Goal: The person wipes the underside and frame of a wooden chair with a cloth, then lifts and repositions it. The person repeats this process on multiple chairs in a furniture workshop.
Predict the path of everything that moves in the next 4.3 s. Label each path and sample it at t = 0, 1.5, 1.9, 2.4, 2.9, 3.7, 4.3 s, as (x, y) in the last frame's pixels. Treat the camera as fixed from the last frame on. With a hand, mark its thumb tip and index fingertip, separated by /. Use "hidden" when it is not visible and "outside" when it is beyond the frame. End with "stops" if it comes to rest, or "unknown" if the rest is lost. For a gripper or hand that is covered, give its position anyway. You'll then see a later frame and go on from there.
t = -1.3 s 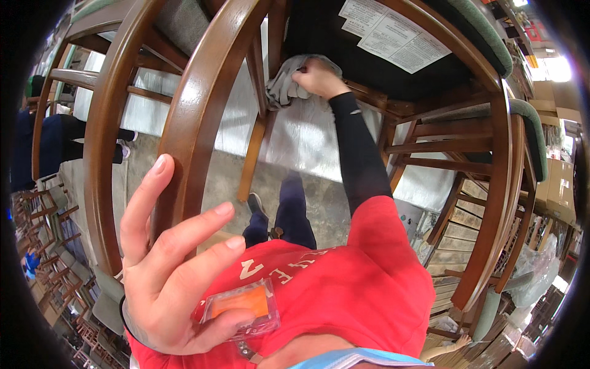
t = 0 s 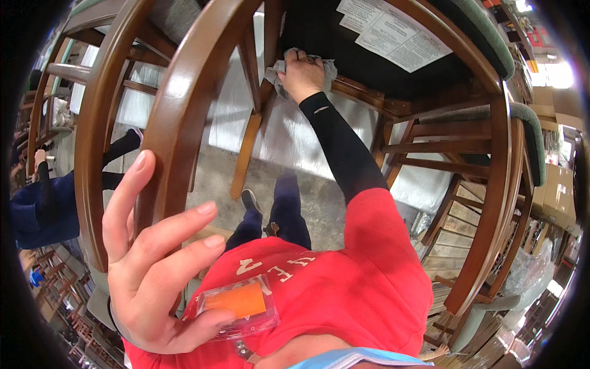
grey cloth: (297, 68) (320, 73) (375, 101) (373, 104) (378, 103) (383, 98) (455, 89)
left hand: (249, 319)/(204, 243) (238, 307)/(197, 229) (218, 298)/(187, 226) (198, 282)/(173, 215) (199, 279)/(178, 222) (201, 276)/(184, 226) (201, 272)/(186, 225)
right hand: (280, 73)/(291, 59) (289, 81)/(297, 70) (369, 109)/(380, 110) (383, 104)/(384, 112) (402, 109)/(394, 112) (422, 110)/(414, 104) (475, 89)/(471, 90)

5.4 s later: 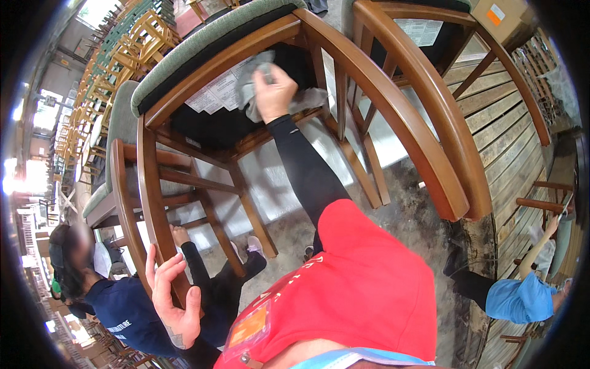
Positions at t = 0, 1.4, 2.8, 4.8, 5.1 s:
grey cloth: (256, 85) (186, 140) (203, 127) (262, 187) (262, 187)
left hand: (196, 288)/(182, 268) (206, 291)/(190, 271) (206, 287)/(191, 267) (164, 257)/(162, 243) (164, 292)/(151, 288)
right hand: (268, 66)/(271, 64) (183, 144)/(186, 139) (206, 94)/(217, 88) (461, 109)/(438, 99) (422, 98)/(408, 68)

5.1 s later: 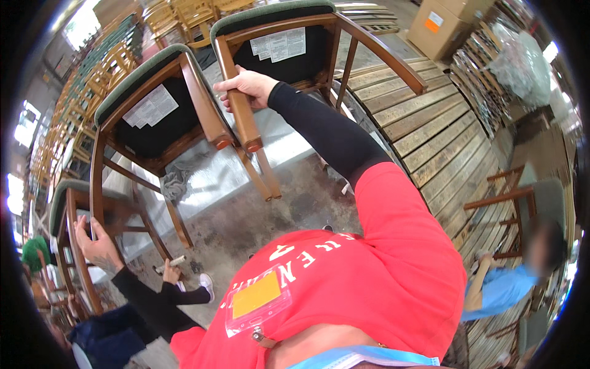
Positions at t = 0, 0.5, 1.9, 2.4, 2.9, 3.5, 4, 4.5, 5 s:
wooden chair with green upholstery: (159, 125) (159, 125) (159, 125) (159, 125) (159, 125) (159, 125) (159, 125) (162, 132) (172, 125)
wooden chair with green upholstery: (284, 65) (315, 65) (369, 65) (435, 54) (453, 71) (440, 76) stops
left hand: (88, 220)/(82, 217) (255, 142)/(260, 142) (258, 54)/(260, 58) outside (433, 24)/(429, 18) (329, 175)/(323, 185) (213, 218)/(219, 222) (107, 216)/(91, 213) (118, 208)/(115, 206)
right hand: (215, 89)/(224, 75) (346, 90)/(325, 78) (415, 29)/(411, 31) (460, 89)/(456, 88) (470, 112)/(466, 111) (353, 175)/(354, 182) (247, 101)/(244, 104) (194, 97)/(195, 102) (215, 79)/(218, 85)

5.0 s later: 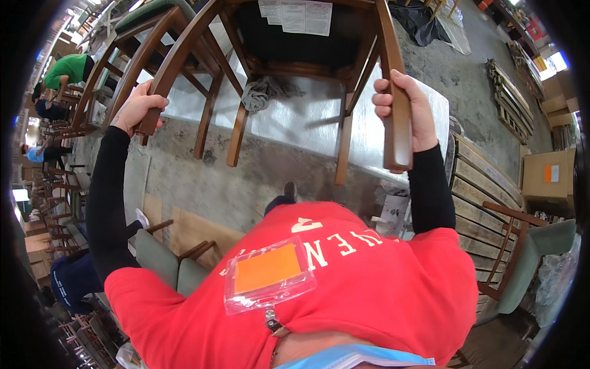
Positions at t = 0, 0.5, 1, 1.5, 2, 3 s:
wooden chair with green upholstery: (297, 51) (395, 85) (428, 102) stops
wooden chair with green upholstery: (157, 55) (157, 55) (157, 55) (157, 55) (157, 55) (144, 54)
left hand: (165, 100)/(164, 91) (292, 132)/(287, 112) (381, 138)/(360, 127) (247, 171)/(254, 185) (88, 139)/(94, 155) (87, 108)/(92, 97)
right hand: (393, 72)/(388, 79) (500, 159)/(482, 144) (517, 180)/(502, 159) (310, 178)/(307, 176) (277, 151)/(283, 165) (122, 90)/(134, 84)

